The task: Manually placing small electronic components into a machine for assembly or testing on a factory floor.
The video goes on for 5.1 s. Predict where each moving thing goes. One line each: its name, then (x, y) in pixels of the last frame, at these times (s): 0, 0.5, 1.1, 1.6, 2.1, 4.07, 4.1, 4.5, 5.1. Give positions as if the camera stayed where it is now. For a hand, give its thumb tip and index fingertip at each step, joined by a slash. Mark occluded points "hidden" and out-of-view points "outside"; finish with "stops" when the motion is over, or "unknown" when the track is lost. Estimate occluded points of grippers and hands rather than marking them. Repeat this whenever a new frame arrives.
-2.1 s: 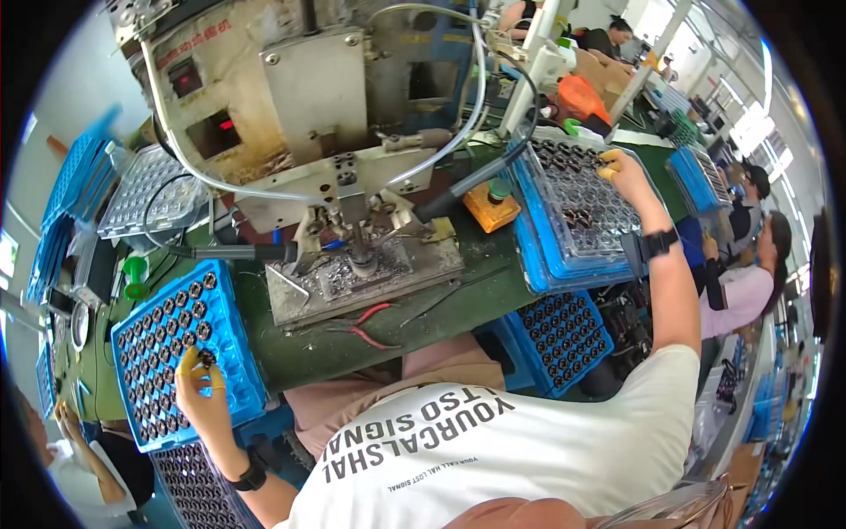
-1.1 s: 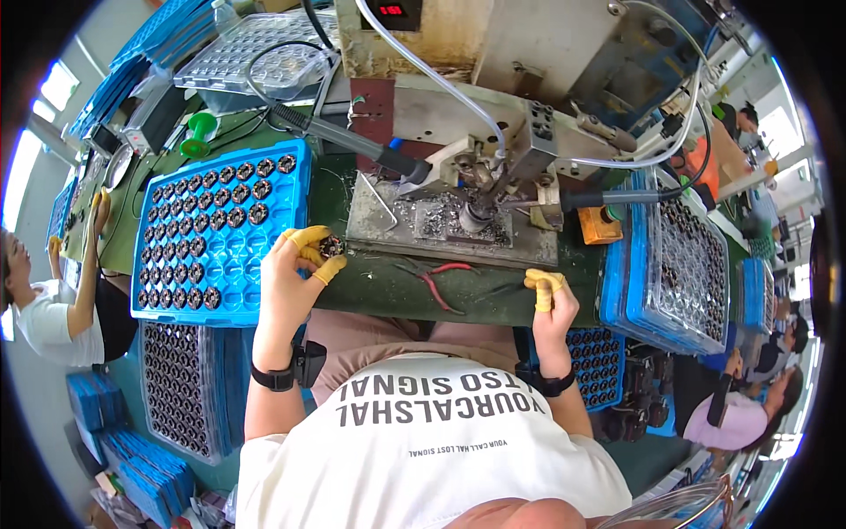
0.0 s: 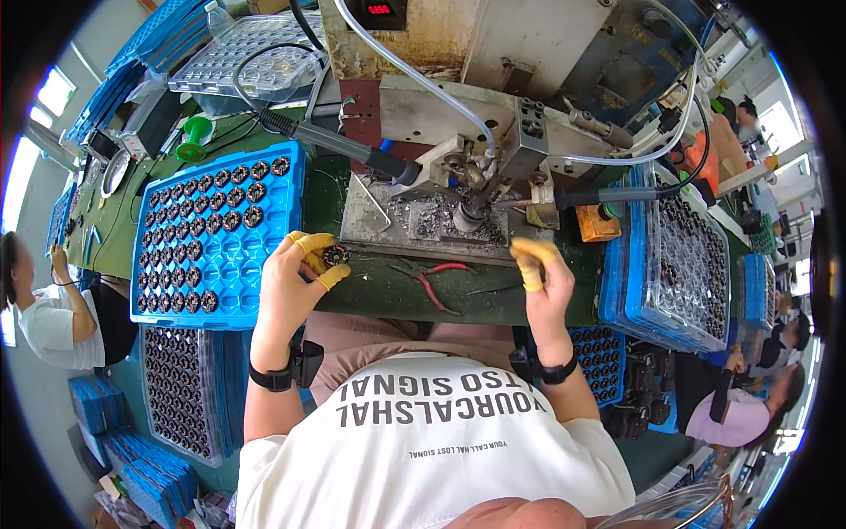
round black coil component: (334, 255) (396, 232) (469, 202) stops
round black coil component: (472, 209) (495, 203) (566, 239) (584, 237) (581, 233) hidden hidden hidden hidden
round black coil component: (209, 302) (209, 302) (209, 302) (209, 302) (209, 302) (313, 246) (314, 245) (318, 245) (324, 248)
left hand: (340, 270)/(331, 243) (410, 243)/(400, 205) (479, 221)/(463, 177) (484, 220)/(469, 184) (337, 246)/(330, 218) (322, 261)/(307, 230) (322, 261)/(307, 230) (324, 262)/(311, 228) (327, 263)/(317, 235)
right hand: (520, 255)/(520, 244) (489, 212)/(505, 188) (556, 249)/(572, 228) (574, 242)/(594, 229) (575, 228)/(591, 215) (516, 275)/(527, 254) stops

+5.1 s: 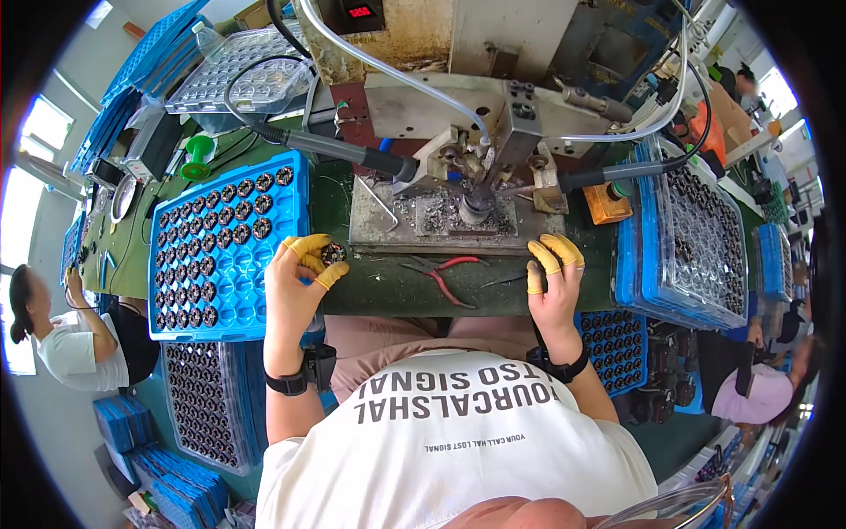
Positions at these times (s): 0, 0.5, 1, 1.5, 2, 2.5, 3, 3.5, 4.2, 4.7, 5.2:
round black coil component: (478, 198) (478, 198) (550, 223) (589, 219) (610, 210) (499, 234) (612, 206) (614, 214) (610, 215) (605, 227) (675, 277)
round black coil component: (333, 253) (334, 254) (475, 197) (473, 196) (474, 192) (474, 197) stops
round black coil component: (208, 266) (208, 266) (208, 266) (208, 266) (208, 266) (208, 266) (208, 266) (208, 266) (208, 266) (208, 266) (232, 259)
left hand: (339, 267)/(326, 240) (343, 266)/(327, 240) (482, 212)/(467, 175) (486, 213)/(467, 175) (488, 214)/(488, 185) (484, 213)/(480, 181) (488, 215)/(477, 173) outside outside outside (205, 275)/(194, 264)
right hand: (532, 262)/(533, 244) (479, 215)/(500, 181) (535, 235)/(557, 206) (578, 225)/(599, 205) (600, 212)/(618, 197) (482, 253)/(501, 206) (603, 207)/(622, 194) (605, 212)/(625, 200) (605, 217)/(621, 201) (603, 228)/(618, 214) (665, 294)/(673, 257)

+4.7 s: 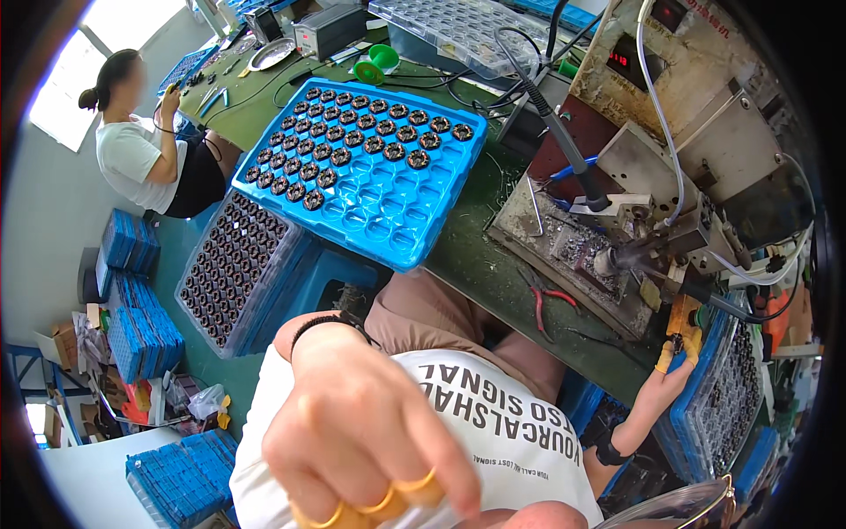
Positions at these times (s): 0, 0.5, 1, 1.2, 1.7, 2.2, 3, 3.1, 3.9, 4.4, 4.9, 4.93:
round black coil component: (675, 343) (698, 412) (745, 394) (746, 388) hidden hidden hidden hidden hidden hidden hidden hidden
round black coil component: (619, 257) (619, 257) (619, 257) (619, 257) (619, 257) (619, 257) (658, 340) (660, 336) (685, 321) (682, 327) (729, 384) (728, 379)
round black coil component: (340, 156) (370, 165) (401, 175) (433, 200) (473, 219) (471, 227) (616, 253) stops
round black coil component: (326, 179) (326, 179) (326, 179) (326, 179) (326, 179) (326, 179) (326, 179) (326, 179) (326, 179) (330, 170) (430, 184) (442, 187)
left hand: (352, 504)/(334, 463) (322, 163)/(319, 147) (391, 190)/(398, 156) (422, 217)/(435, 183) (467, 233)/(469, 203) (469, 240)/(466, 210) (609, 268)/(621, 237) (609, 271)/(623, 240) (605, 280)/(612, 218) (333, 177)/(328, 156) (419, 196)/(429, 161) (426, 199)/(438, 166)
right hand: (672, 343)/(687, 340) (685, 423)/(707, 398) (737, 398)/(746, 392) (743, 394)/(751, 385) (656, 398)/(663, 387) (613, 275)/(639, 258) (641, 338)/(664, 329) (643, 336)/(666, 327) (678, 316)/(692, 309) (673, 328)/(689, 314) (719, 378)/(733, 369) (720, 374)/(733, 365)

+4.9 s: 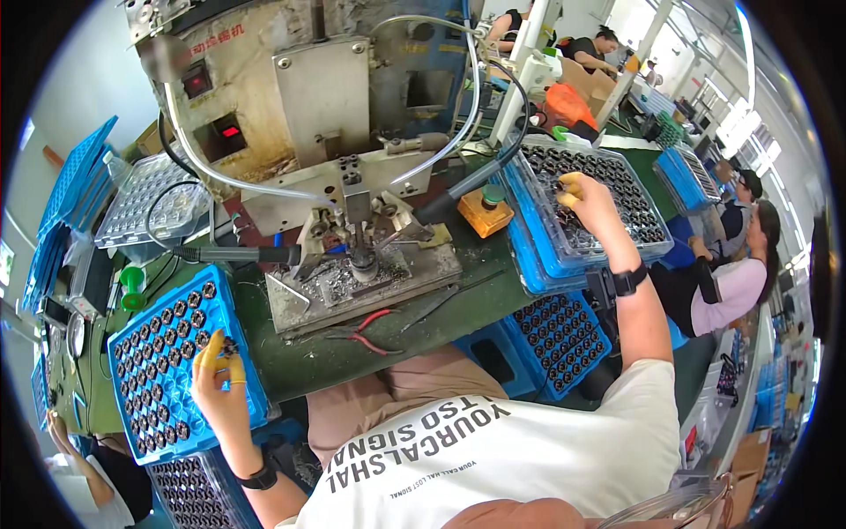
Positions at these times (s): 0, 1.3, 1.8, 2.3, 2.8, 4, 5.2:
round black coil component: (361, 254) (361, 254) (361, 254) (361, 254) (415, 235) (494, 216) (575, 190)
round black coil component: (227, 348) (257, 346) (262, 344) (258, 343) (354, 259) stops
round black coil component: (182, 432) (182, 432) (182, 432) (182, 432) (182, 432) (182, 432) (218, 358)
left hand: (233, 363)/(214, 335) (271, 355)/(250, 338) (275, 354)/(253, 338) (273, 353)/(249, 332) (368, 270)/(349, 241) (336, 305)/(311, 265) (223, 372)/(205, 349)
right hand: (560, 197)/(563, 178) (446, 291)/(448, 264) (444, 291)/(447, 265) (400, 285)/(405, 250) (414, 248)/(420, 217) (491, 219)/(499, 197) (574, 193)/(569, 176)

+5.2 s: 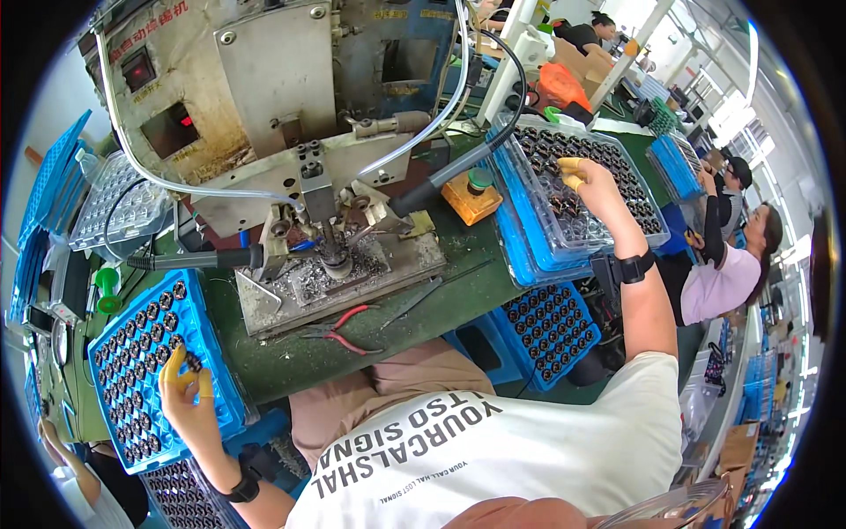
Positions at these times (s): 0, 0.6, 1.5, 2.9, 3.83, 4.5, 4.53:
round black coil component: (334, 255) (334, 255) (334, 255) (444, 244) (486, 203) (583, 166) (577, 166)
round black coil component: (192, 362) (217, 348) (224, 349) (328, 253) hidden (333, 254) (333, 254)
left hand: (200, 374)/(180, 352) (234, 356)/(211, 338) (242, 358)/(218, 342) (350, 264)/(324, 236) (161, 414)/(146, 403) (157, 398)/(141, 387) (163, 393)/(147, 380)
right hand: (566, 179)/(562, 161) (485, 257)/(477, 240) (434, 282)/(436, 256) (439, 260)/(450, 230) (484, 208)/(491, 187) (577, 175)/(579, 159) (575, 174)/(576, 158)

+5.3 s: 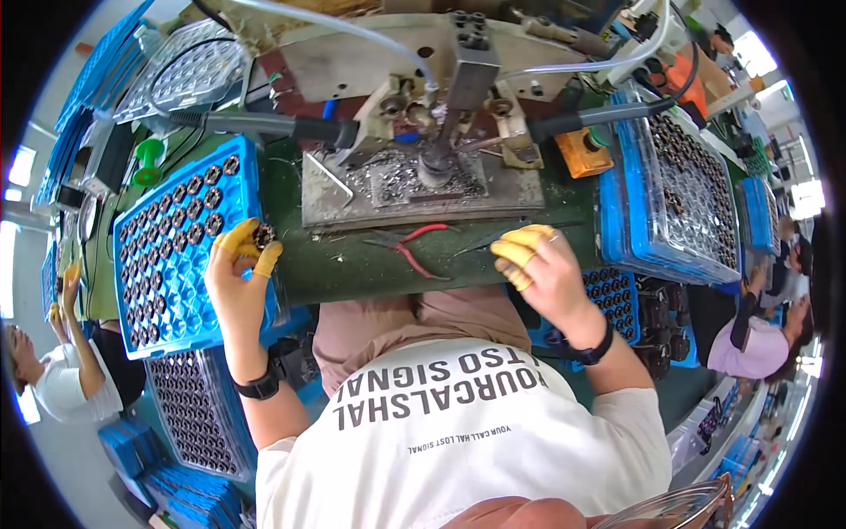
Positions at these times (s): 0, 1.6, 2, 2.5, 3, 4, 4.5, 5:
red-handled pliers: (400, 243) (522, 185) (509, 172) (508, 146) (487, 217) (440, 187) (408, 256) (401, 251)
round black coil component: (436, 159) (436, 159) (436, 159) (436, 159) (436, 159) (436, 159) (436, 159) (453, 159)
round black coil component: (263, 237) (275, 243) (279, 244) (280, 245) (276, 245) (273, 247) (276, 245) (373, 183)
left hand: (274, 249)/(254, 222) (288, 256)/(266, 227) (293, 259)/(269, 228) (293, 259)/(270, 229) (290, 260)/(269, 228) (286, 260)/(265, 231) (290, 258)/(268, 229) (387, 204)/(367, 163)
right hand: (500, 265)/(500, 245) (520, 205)/(512, 194) (505, 188)/(499, 180) (497, 155)/(510, 130) (491, 236)/(469, 227) (447, 194)/(410, 203) (405, 272)/(405, 233) (444, 179)/(463, 137)

